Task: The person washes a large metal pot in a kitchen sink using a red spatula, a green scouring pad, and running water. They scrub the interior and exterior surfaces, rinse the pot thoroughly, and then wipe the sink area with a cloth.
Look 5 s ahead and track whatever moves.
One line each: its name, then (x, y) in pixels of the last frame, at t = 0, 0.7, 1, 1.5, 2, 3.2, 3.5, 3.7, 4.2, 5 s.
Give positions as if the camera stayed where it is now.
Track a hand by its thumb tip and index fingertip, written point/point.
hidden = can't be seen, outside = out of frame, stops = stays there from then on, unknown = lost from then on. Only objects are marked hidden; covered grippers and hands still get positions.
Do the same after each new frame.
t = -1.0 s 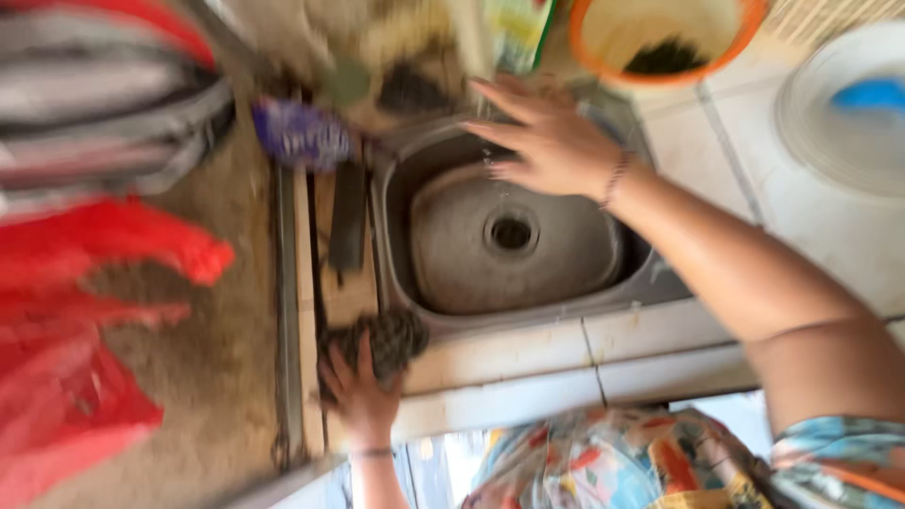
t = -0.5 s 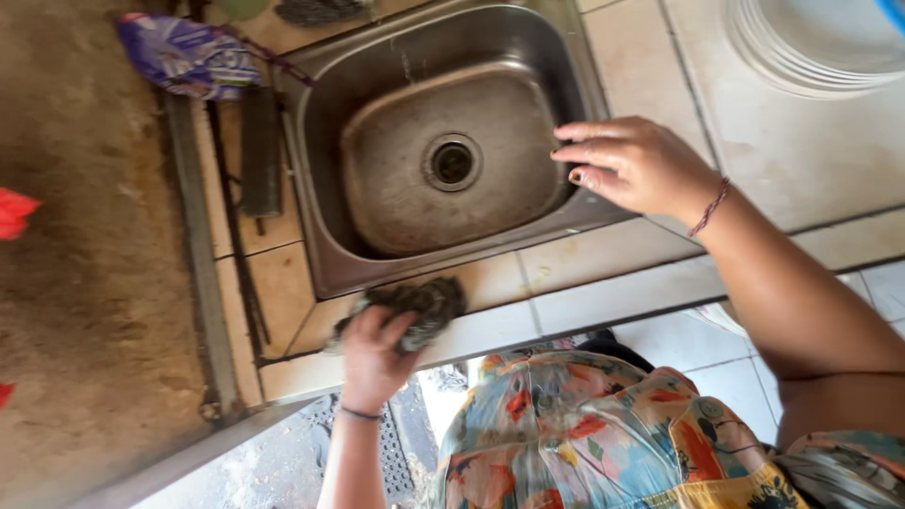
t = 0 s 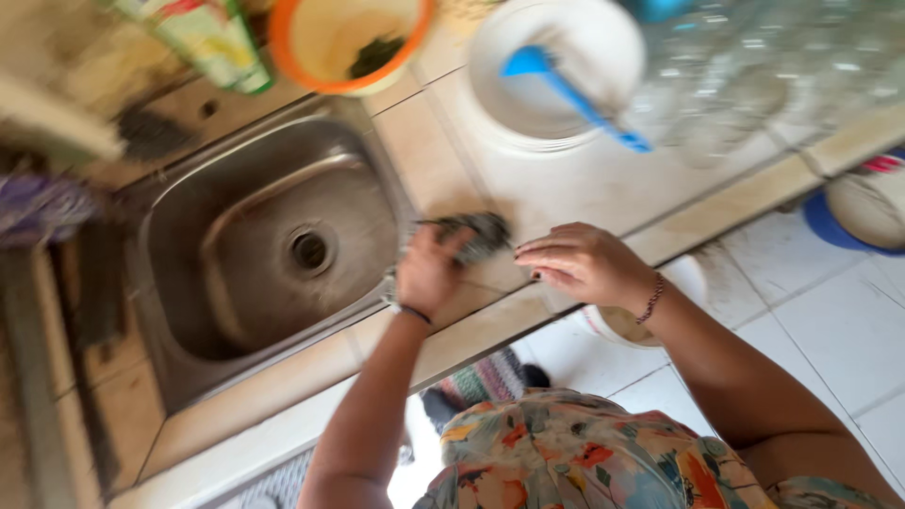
dark grey patterned cloth: (464, 238) (491, 259) (511, 253) (427, 295) (472, 280) stops
blue plastic ladle: (568, 93) (568, 93) (568, 93) (568, 93) (568, 93) outside outside outside outside outside
left hand: (458, 269)/(464, 233) (501, 285)/(493, 243) (361, 369)/(353, 352) (332, 427)/(320, 414) (454, 387)/(434, 374) (497, 282)/(487, 265) (517, 277)/(499, 261) (586, 268)/(568, 251) (618, 243)/(600, 224) (507, 348)/(454, 285)
right hand: (539, 273)/(521, 260) (509, 297)/(503, 245) (530, 265)/(536, 247) (450, 315)/(454, 297) (642, 317)/(639, 306) outside outside outside (792, 139)/(779, 107) (586, 148)/(574, 135)

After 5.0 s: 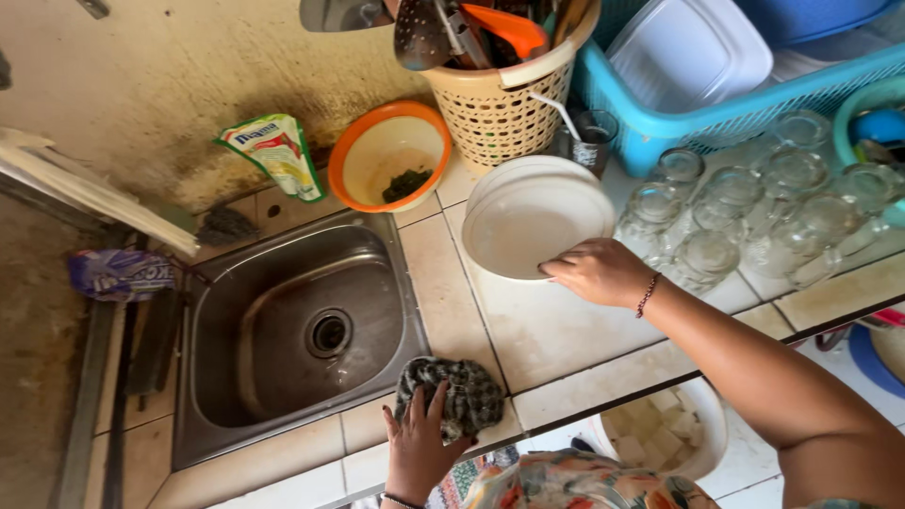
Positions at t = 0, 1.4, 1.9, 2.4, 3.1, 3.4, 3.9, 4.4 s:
white ceramic plate: (537, 226) (729, 22) (659, 71) (670, 55) outside stops
white ceramic plate: hidden (528, 232) (528, 232) (528, 232) (536, 213) (530, 221) (601, 165) (731, 30)
left hand: (478, 447)/(442, 378) (490, 295)/(471, 280) (454, 282)/(471, 281) (450, 279)/(473, 277) (466, 268)/(488, 267) (476, 273)/(486, 260) (527, 299)/(523, 273) (532, 299)/(529, 275)
right hand: (558, 282)/(549, 270) outside (693, 53)/(691, 62) (708, 61)/(727, 52) (564, 266)/(551, 253) (565, 231)/(567, 229) (698, 127)/(677, 118) (826, 16)/outside

